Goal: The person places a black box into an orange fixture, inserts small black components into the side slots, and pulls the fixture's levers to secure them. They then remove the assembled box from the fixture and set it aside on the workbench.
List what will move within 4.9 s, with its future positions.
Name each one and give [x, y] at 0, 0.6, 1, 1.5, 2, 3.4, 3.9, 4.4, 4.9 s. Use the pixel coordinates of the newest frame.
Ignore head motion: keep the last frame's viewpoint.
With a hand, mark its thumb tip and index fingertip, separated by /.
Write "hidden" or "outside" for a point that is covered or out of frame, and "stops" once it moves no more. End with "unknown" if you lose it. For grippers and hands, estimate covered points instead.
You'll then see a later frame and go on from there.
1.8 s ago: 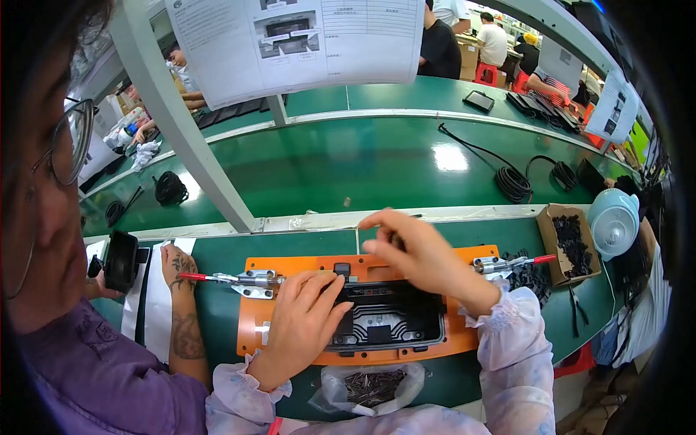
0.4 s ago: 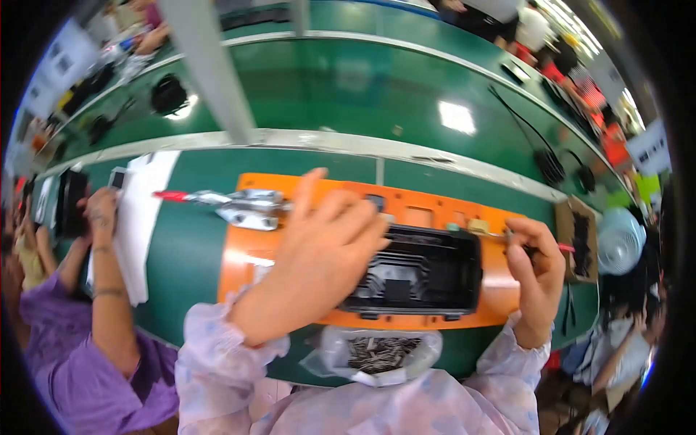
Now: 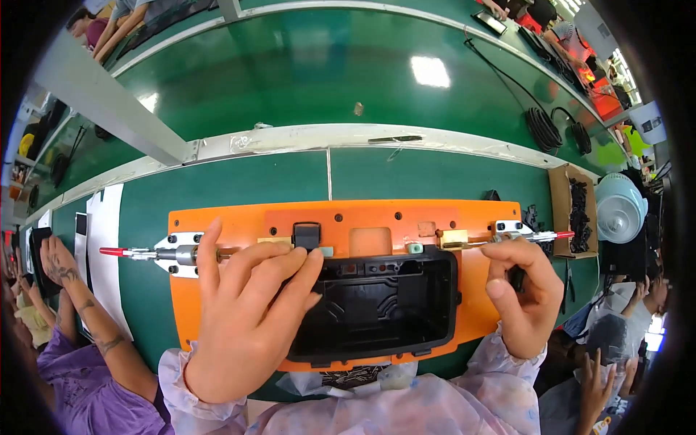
small black latch clip: [515, 277] [481, 265] [473, 249] [475, 235] [420, 224] [417, 222] [433, 228] [433, 230] [424, 226]
left hand: [294, 295]/[314, 255] [283, 285]/[306, 249] [292, 292]/[303, 263] [289, 286]/[301, 252] [279, 279]/[309, 248] [382, 272]/[405, 249] [399, 254]/[423, 247] [401, 259]/[410, 250] [381, 247]/[419, 248]
right hand: [480, 285]/[485, 244] [466, 281]/[473, 240] [470, 268]/[473, 226] [489, 231]/[473, 209] [424, 220]/[411, 206] [472, 211]/[464, 164] [572, 240]/[581, 211] [565, 243]/[572, 216] [558, 241]/[566, 215]

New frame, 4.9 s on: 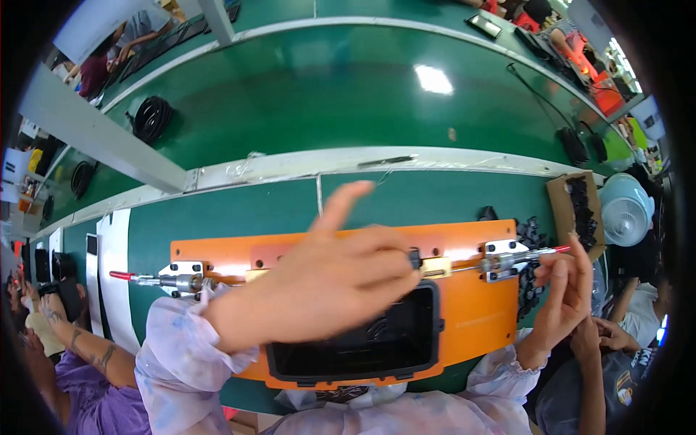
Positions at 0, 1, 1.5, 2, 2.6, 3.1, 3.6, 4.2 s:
red-handled toggle clamp lever: [560, 249] [554, 244] [570, 243] [496, 252] [569, 249] stops
red-handled toggle clamp lever: [121, 275] [121, 275] [121, 275] [121, 275] [141, 267] [104, 275] [230, 284] [159, 285]
left hand: [371, 280]/[409, 282] [386, 293]/[415, 277] [390, 293]/[415, 274] [384, 304]/[425, 278] [116, 255]/[112, 242] [79, 278]/[88, 244] [238, 284]/[221, 260] [169, 276]/[152, 255]
right hand: [561, 263]/[570, 235] [583, 231]/[570, 214] [615, 210]/[601, 198] [463, 264]/[473, 222] [346, 301]/[310, 273] [345, 300]/[314, 277] [347, 301]/[314, 279] [393, 286]/[352, 240]

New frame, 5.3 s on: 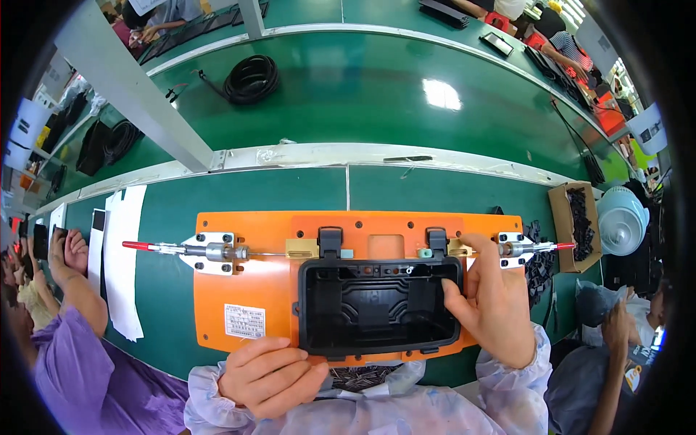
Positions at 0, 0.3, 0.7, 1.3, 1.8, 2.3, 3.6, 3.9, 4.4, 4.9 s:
black plastic box: [378, 307] [379, 301] [388, 290] [396, 84] [393, 95] [394, 99] [474, 110] stops
small black latch clip: [437, 240] [436, 237] [448, 225] [428, 49] [417, 63] [419, 73] [456, 79] stops
left hand: [314, 370]/[322, 366] [315, 369]/[322, 363] [350, 393]/[362, 388] [368, 380]/[386, 371] [370, 382]/[384, 370] [369, 385]/[378, 374] [359, 375]/[375, 363] [359, 375]/[375, 362] [357, 375]/[373, 361] [353, 374]/[364, 365]
right hand: [448, 287]/[464, 240] [452, 283]/[456, 251] [457, 280]/[463, 239] [448, 73]/[449, 53] [429, 82]/[430, 66] [438, 94]/[450, 77] [504, 268]/[517, 255] [505, 266]/[512, 262] [509, 263]/[515, 257] [499, 261]/[502, 255]

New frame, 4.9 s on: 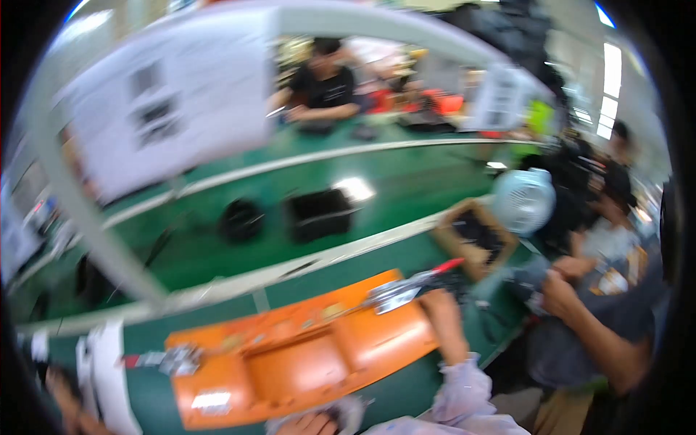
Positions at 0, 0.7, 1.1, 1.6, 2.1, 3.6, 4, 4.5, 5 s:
small black latch clip: hidden hidden hidden hidden hidden [432, 302] [379, 313] [345, 353] [346, 364]
left hand: outside/[331, 428] outside/[319, 432] [215, 346]/[209, 344] [228, 357]/[228, 346] [292, 323]/[294, 304] [309, 352]/[322, 328] [327, 425]/[336, 413] [333, 434]/[339, 420] [330, 434]/[334, 423]
right hand: [418, 307]/[416, 302] [407, 319]/[399, 306] [422, 310]/[416, 301] [421, 310]/[416, 298] [416, 314]/[414, 303] [435, 295]/[429, 293] [368, 321]/[357, 317] [332, 358]/[327, 347] [331, 365]/[324, 354]

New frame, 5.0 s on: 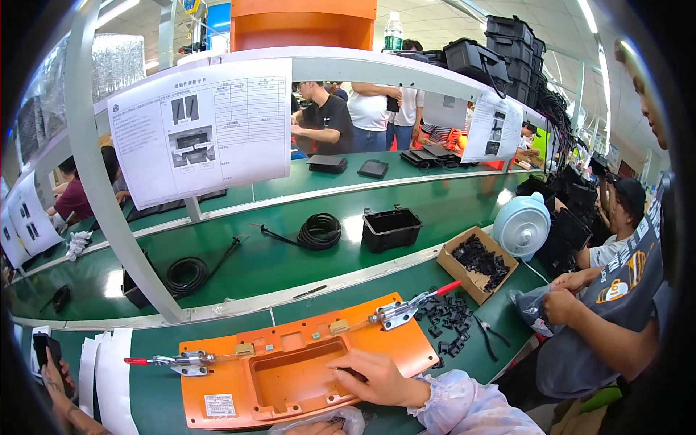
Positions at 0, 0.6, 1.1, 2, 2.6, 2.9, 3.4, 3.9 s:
left hand: outside outside outside outside outside outside outside [300, 425]/[309, 412]

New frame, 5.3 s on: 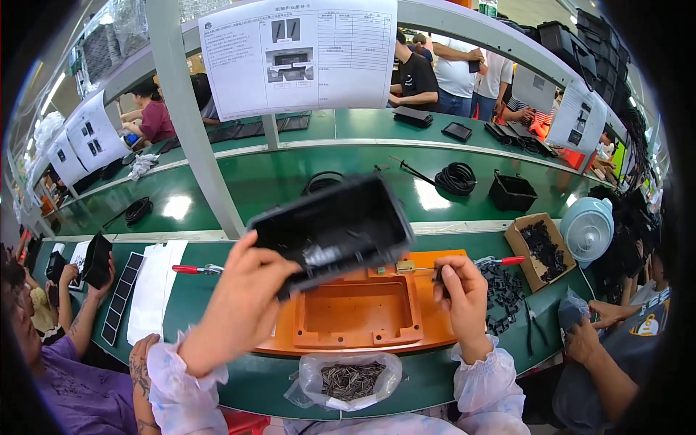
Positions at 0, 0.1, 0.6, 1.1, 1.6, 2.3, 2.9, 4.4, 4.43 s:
black plastic box: [332, 234] [356, 274] [387, 358] [423, 327] [397, 321] [383, 331] [404, 348] [352, 301] [353, 298]
small black latch clip: [442, 279] [446, 283] [447, 278] [450, 273] [416, 277] [404, 253] hidden [455, 263] [453, 264]
left hand: [281, 292]/[291, 269] [286, 316]/[308, 299] [309, 365]/[334, 352] [338, 333]/[361, 318] [321, 329]/[347, 312] [318, 336]/[335, 322] [351, 337]/[356, 322] [298, 333]/[323, 312] [299, 332]/[324, 312]
right hand: [440, 271]/[433, 264] [443, 265]/[435, 256] [410, 295]/[401, 301] [419, 294]/[412, 255] [403, 252]/[381, 258] [408, 236]/[392, 244] [406, 281]/[395, 267] [446, 246]/[442, 245] [445, 247]/[440, 247]

